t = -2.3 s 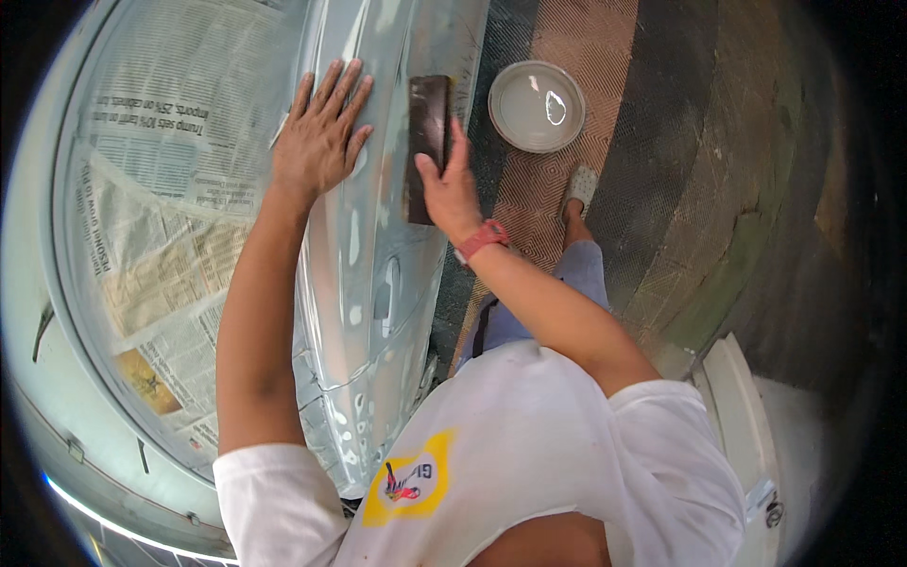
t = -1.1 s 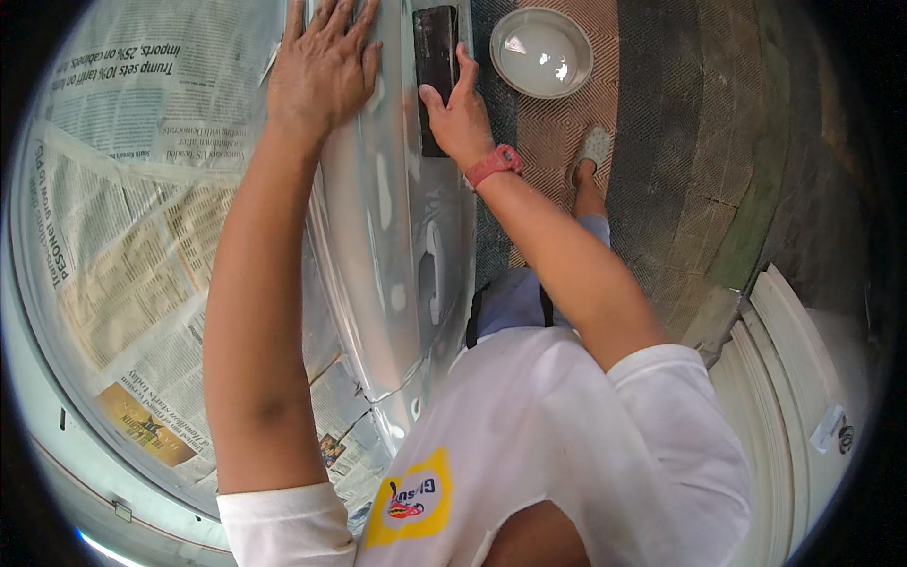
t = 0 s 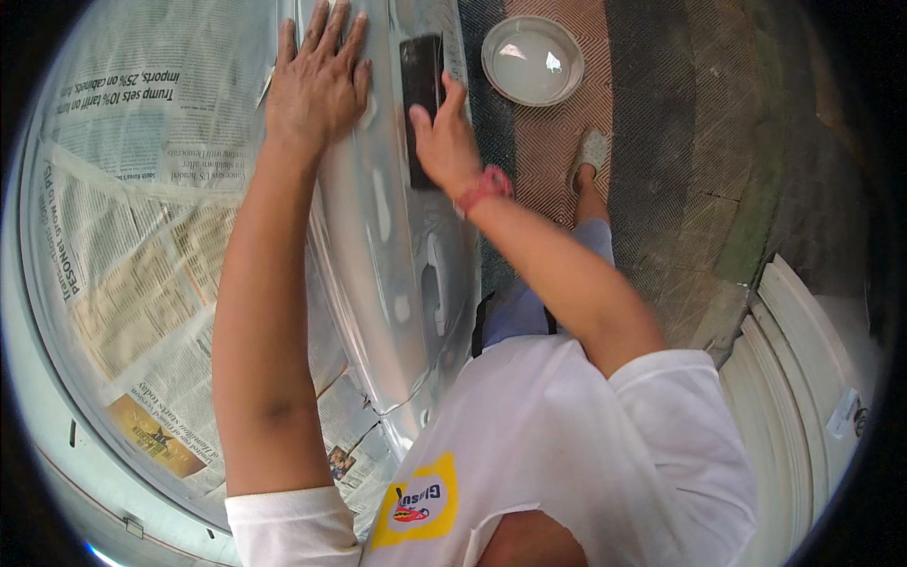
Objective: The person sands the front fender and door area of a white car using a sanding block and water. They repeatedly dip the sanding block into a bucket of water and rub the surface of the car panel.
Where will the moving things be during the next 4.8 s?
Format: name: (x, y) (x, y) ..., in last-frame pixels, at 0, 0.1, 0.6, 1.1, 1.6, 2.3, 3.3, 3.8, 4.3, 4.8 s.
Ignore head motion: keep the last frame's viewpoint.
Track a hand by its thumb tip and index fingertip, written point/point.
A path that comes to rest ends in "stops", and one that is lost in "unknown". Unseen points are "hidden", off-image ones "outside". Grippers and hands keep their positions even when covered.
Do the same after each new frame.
dark rectangular sanding block: (424, 111) (420, 145) (423, 123) (434, 110) (429, 123) (431, 83) (414, 140) (420, 122) (415, 149) (430, 103)
right hand: (416, 109)/(450, 73) (412, 142)/(447, 101) (415, 126)/(449, 89) (427, 108)/(460, 70) (419, 124)/(453, 94) (424, 80)/(455, 49) (399, 154)/(423, 95) (414, 125)/(431, 78) (408, 159)/(425, 105) (418, 107)/(440, 62)

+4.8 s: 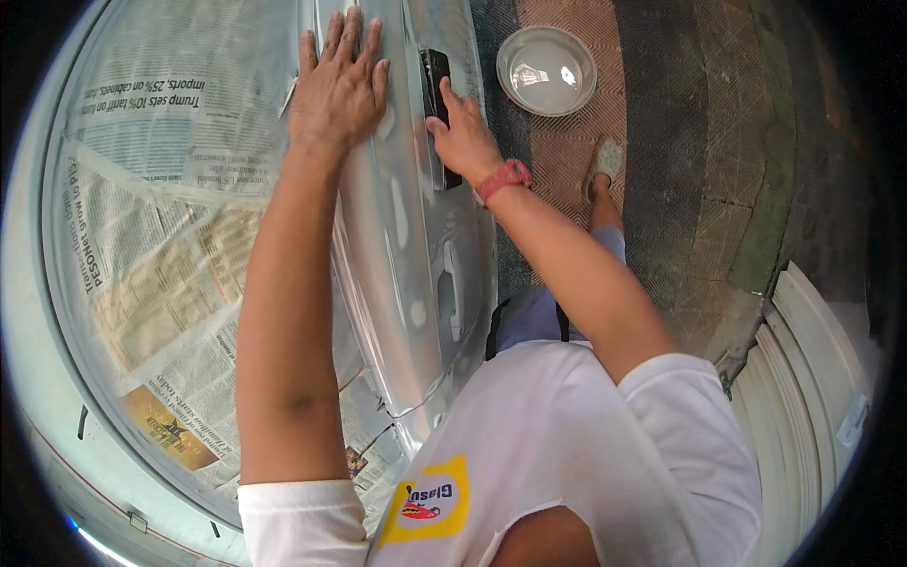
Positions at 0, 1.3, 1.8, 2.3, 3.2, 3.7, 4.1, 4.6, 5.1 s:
dark rectangular sanding block: (441, 119) (419, 145) (432, 134) (447, 122) (449, 178) (725, 202) (729, 273) (717, 278) (723, 247)
left hand: (380, 61)/(378, 18) (386, 69)/(372, 29) (379, 68)/(368, 27) (382, 61)/(375, 18) (378, 70)/(372, 29) (421, 167)/(420, 117) (443, 314)/(432, 263) (406, 106)/(387, 56) (434, 297)/(411, 247)
right hand: (429, 123)/(449, 79) (408, 158)/(424, 103) (421, 140)/(440, 93) (434, 129)/(452, 89) (437, 184)/(463, 134) (719, 192)/(731, 175) (727, 269)/(738, 252) (714, 274)/(725, 256) (721, 238)/(729, 220)

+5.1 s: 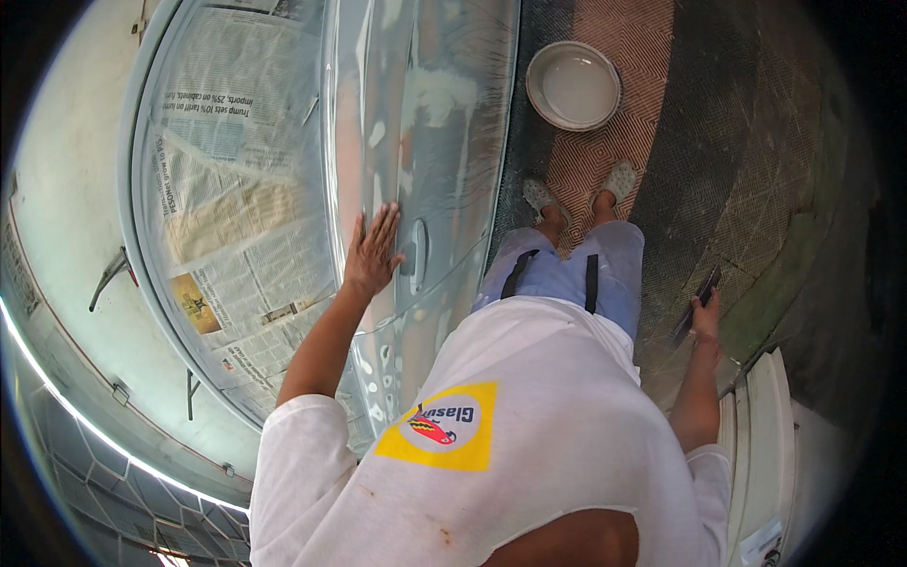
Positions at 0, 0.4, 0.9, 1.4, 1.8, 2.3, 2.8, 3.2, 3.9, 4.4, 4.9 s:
dark rectangular sanding block: (696, 306) (718, 279) (709, 256) (675, 236) (481, 216) (397, 233) (391, 244) (391, 226) (429, 130) (426, 150) (433, 153)
left hand: (405, 255)/(398, 214) (404, 307)/(395, 270) (407, 242)/(393, 202) (409, 288)/(394, 254) (416, 237)/(400, 204) (366, 155)/(359, 121) (366, 158)/(361, 126) (367, 157)/(362, 125) stops
right hand: (696, 297)/(713, 284) (717, 271)/(733, 259) (705, 249)/(721, 233) (670, 235)/(693, 219) (474, 222)/(500, 190) (387, 243)/(401, 205) (382, 252)/(394, 215) (385, 235)/(397, 198) (415, 124)/(434, 88) (413, 154)/(432, 116) (420, 153)/(440, 116)

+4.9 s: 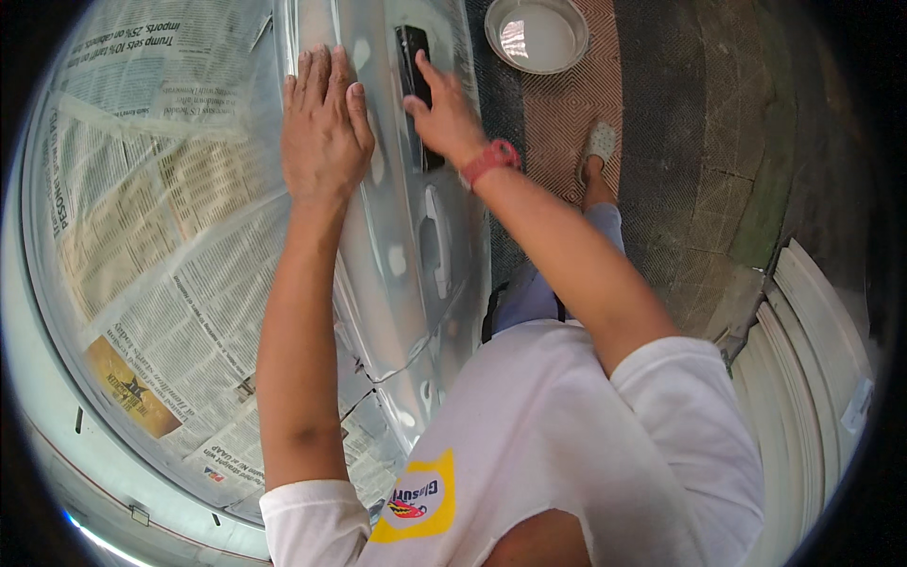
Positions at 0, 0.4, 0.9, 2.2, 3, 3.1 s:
dark rectangular sanding block: (421, 99) (424, 98) (416, 81) (420, 90) (400, 49) (405, 49)
right hand: (404, 103)/(421, 53) (407, 110)/(425, 60) (399, 83)/(413, 38) (405, 92)/(421, 46) (376, 63)/(391, 13) (387, 54)/(402, 6)

